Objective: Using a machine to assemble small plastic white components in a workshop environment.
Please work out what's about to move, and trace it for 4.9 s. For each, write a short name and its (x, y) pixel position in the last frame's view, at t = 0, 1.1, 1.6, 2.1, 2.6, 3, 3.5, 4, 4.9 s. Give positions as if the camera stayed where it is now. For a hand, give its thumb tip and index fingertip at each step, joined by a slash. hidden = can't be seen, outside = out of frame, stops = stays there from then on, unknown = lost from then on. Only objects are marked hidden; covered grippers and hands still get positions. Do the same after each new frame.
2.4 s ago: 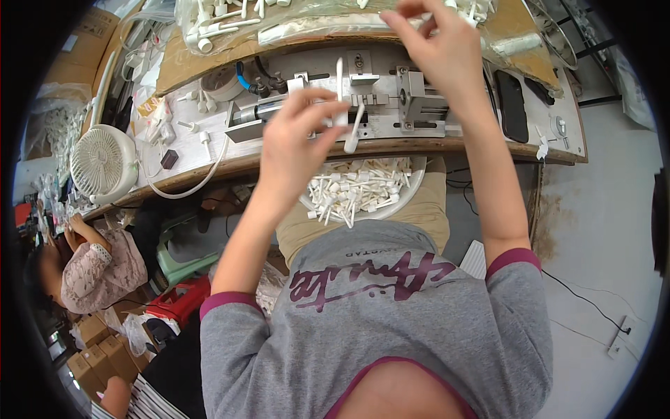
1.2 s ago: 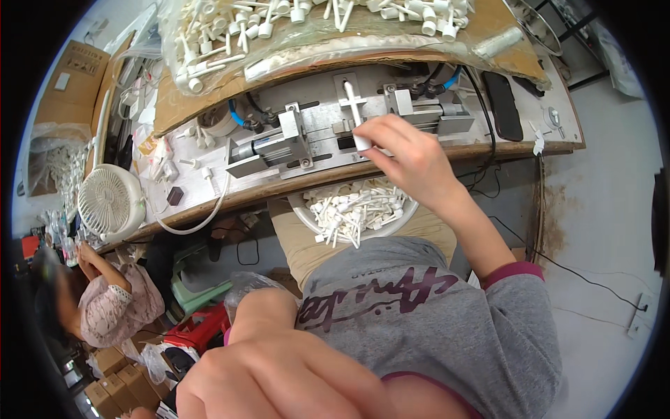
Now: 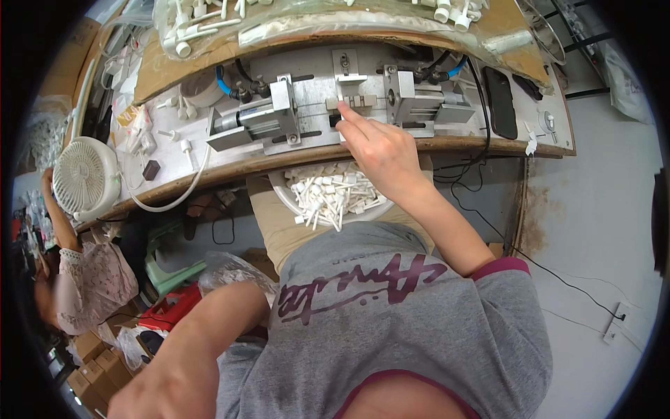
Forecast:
white plastic stem with cap: (341, 110) (344, 162) hidden hidden hidden hidden hidden hidden hidden
white plastic stem with cap: hidden outside outside (325, 2) (343, 51) (346, 64) (355, 77) (351, 80) (344, 113)
white plastic stem with cap: hidden hidden hidden hidden hidden (471, 18) (471, 18) (471, 18) (446, 16)
right hand: (348, 142)/(346, 129) (331, 286)/(340, 277) (307, 310)/(341, 277) (309, 307)/(338, 278) (313, 271)/(328, 267) (341, 275)/(335, 271) (343, 274)/(342, 263) (342, 277)/(336, 271) (444, 24)/(453, 14)

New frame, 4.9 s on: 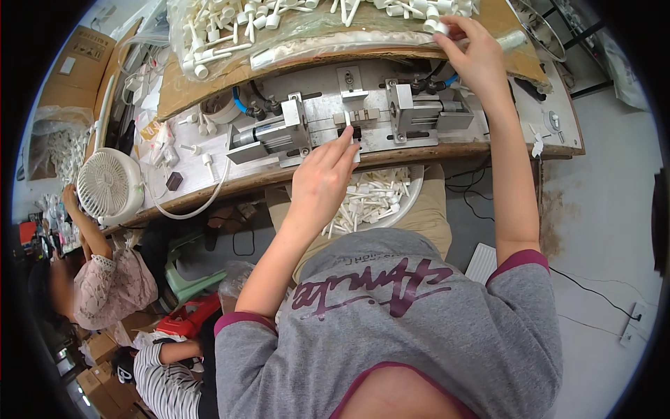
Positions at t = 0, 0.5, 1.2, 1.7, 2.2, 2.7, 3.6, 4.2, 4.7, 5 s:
white plastic stem with cap: (434, 26) (382, 54) (346, 118) (344, 128) hidden hidden hidden hidden hidden hidden
white plastic stem with cap: hidden hidden (271, 22) (302, 56) (348, 121) (344, 114) hidden hidden hidden hidden
white plastic stem with cap: hidden hidden hidden hidden (417, 6) (390, 11) (370, 121) (344, 114) hidden hidden
white plastic stem with cap: hidden hidden hidden hidden hidden hidden (292, 74) (321, 105) (348, 122) (347, 118)
left hand: (351, 163)/(354, 145) (350, 157)/(352, 141) (273, 23)/(269, 14) (314, 75)/(309, 55) (353, 160)/(354, 144) (354, 156)/(353, 137) (307, 86)/(295, 71) (330, 136)/(327, 110) (352, 158)/(353, 141) (355, 156)/(355, 139)
right hand: (435, 34)/(443, 23) (382, 69)/(384, 52) (361, 157)/(355, 144) (370, 126)/(365, 101) (425, 17)/outside (390, 2)/outside (371, 143)/(375, 125) (351, 147)/(351, 138) (394, 15)/(404, 14) (371, 47)/(371, 26)

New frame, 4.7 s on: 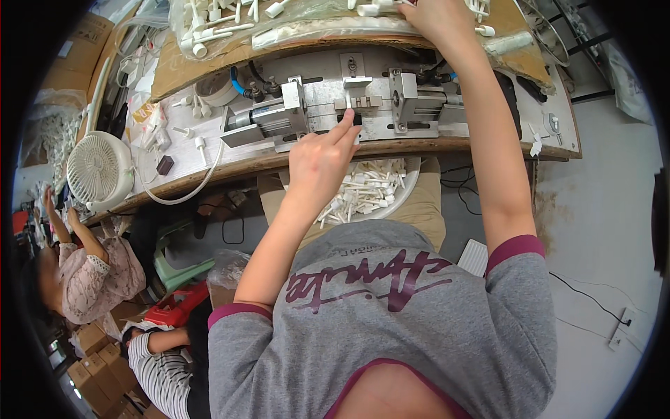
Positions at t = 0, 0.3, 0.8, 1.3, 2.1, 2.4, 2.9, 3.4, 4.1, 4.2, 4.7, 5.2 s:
white plastic stem with cap: (379, 9) (386, 17) (351, 112) (349, 107) hidden hidden hidden hidden hidden hidden hidden hidden
white plastic stem with cap: hidden hidden (361, 7) (351, 17) (347, 104) (347, 102) hidden hidden hidden hidden hidden hidden
white plastic stem with cap: hidden hidden hidden hidden hidden (369, 61) (349, 103) (344, 134) hidden hidden hidden hidden
white plastic stem with cap: (277, 7) (277, 7) (277, 7) (277, 7) (277, 7) (277, 7) (278, 10) (326, 77) (348, 101) (350, 99) (351, 98) hidden
white plastic stem with cap: hidden hidden hidden hidden hidden hidden hidden hidden (397, 5) (392, 8) (398, 8) (430, 13)
left hand: (352, 145)/(354, 128) (355, 143)/(355, 126) (361, 6)/outside (351, 21)/(341, 14) (351, 144)/(354, 127) (353, 140)/(352, 123) (281, 14)/(278, 3) (331, 107)/(331, 85) (356, 142)/(354, 128) (354, 139)/(352, 125) (355, 140)/(353, 127) (351, 70)/(351, 53)
right hand: (405, 5)/(415, 5) (382, 32)/(384, 11) (360, 149)/(358, 136) (357, 141)/(358, 129) (367, 12)/(385, 5) (366, 88)/(371, 68) (361, 137)/(357, 130) (466, 40)/(473, 24) (400, 14)/outside (397, 18)/(398, 4) (395, 13)/(399, 2) outside

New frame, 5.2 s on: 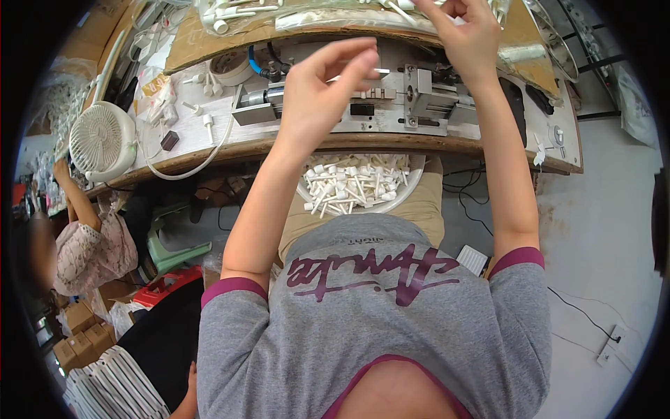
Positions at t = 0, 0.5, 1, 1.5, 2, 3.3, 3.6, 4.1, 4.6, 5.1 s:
white plastic stem with cap: (403, 10) (337, 68) (363, 92) hidden hidden hidden hidden hidden hidden hidden
white plastic stem with cap: (452, 15) (434, 60) (415, 61) (372, 58) (362, 91) hidden hidden hidden hidden hidden
white plastic stem with cap: hidden hidden hidden hidden hidden hidden hidden hidden (404, 44) (363, 99)
left hand: (372, 59)/(373, 44) (349, 102)/(343, 79) (367, 135)/(368, 116) (380, 98)/(382, 72) (363, 132)/(366, 116) (409, 12)/(403, 2) (401, 1)/outside (359, 138)/(364, 121) (364, 132)/(365, 116) outside
right hand: outside (415, 52)/(417, 35) (424, 63)/(413, 45) (378, 75)/(379, 45) (385, 4)/outside (362, 129)/(367, 118) (363, 127)/(366, 112) outside (399, 68)/(406, 54) (365, 138)/(363, 127)

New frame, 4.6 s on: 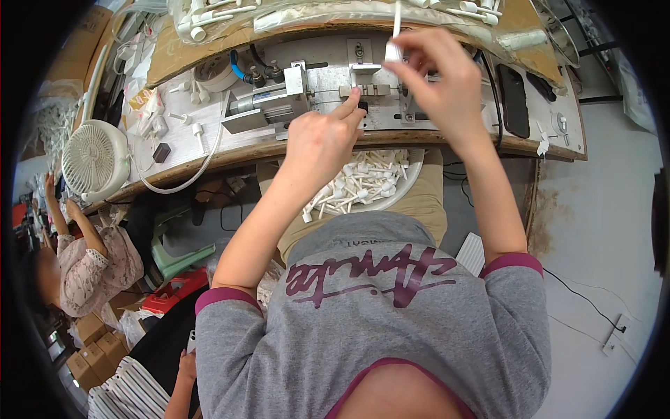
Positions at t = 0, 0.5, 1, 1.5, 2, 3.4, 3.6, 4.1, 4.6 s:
white plastic stem with cap: (395, 37) (355, 96) (355, 92) (357, 113) hidden hidden hidden hidden hidden
white plastic stem with cap: hidden hidden hidden (344, 76) (354, 89) hidden hidden hidden hidden
white plastic stem with cap: hidden hidden hidden hidden hidden (353, 42) (360, 91) (354, 89) (351, 129)
left hand: (359, 131)/(359, 113) outside outside (343, 98)/(347, 73) (358, 130)/(360, 113) (365, 65)/(361, 44) (361, 127)/(363, 105) (355, 131)/(358, 115) (374, 85)/(358, 43)
right hand: (391, 62)/(398, 46) (360, 137)/(357, 125) (360, 128)/(361, 115) (405, 41)/(418, 22) (391, 1)/outside (398, 45)/(407, 30) (414, 4)/outside outside (384, 15)/(390, 18)

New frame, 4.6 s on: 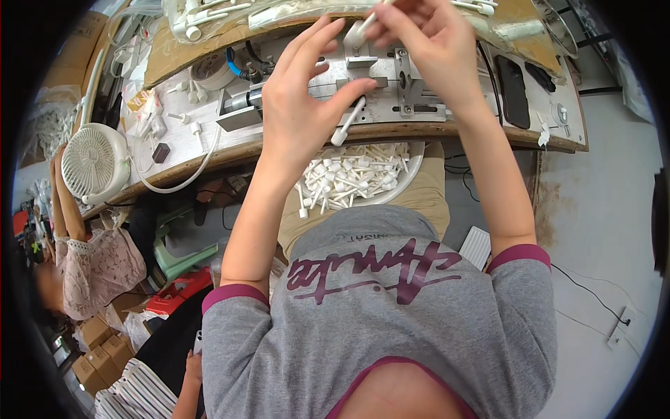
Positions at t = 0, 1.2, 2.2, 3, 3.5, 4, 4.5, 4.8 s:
white plastic stem with cap: (366, 26) (355, 99) hidden hidden hidden hidden hidden hidden
white plastic stem with cap: hidden (385, 75) (351, 116) hidden hidden hidden hidden hidden
white plastic stem with cap: hidden hidden outside (352, 89) (354, 100) hidden hidden hidden
white plastic stem with cap: hidden hidden hidden hidden (386, 51) (361, 115) (356, 120) (359, 74)
left hand: (369, 77)/(352, 36) (368, 65)/(360, 54) outside (356, 127)/(358, 109) (366, 116)/(362, 85) (339, 99)/(337, 119) (346, 97)/(338, 116) (347, 106)/(355, 77)
right hand: (377, 7)/(383, 10) (386, 107)/(388, 88) (411, 0)/outside outside (427, 32)/(413, 28) (379, 109)/(369, 103) (369, 121)/(363, 112) (376, 43)/(369, 34)

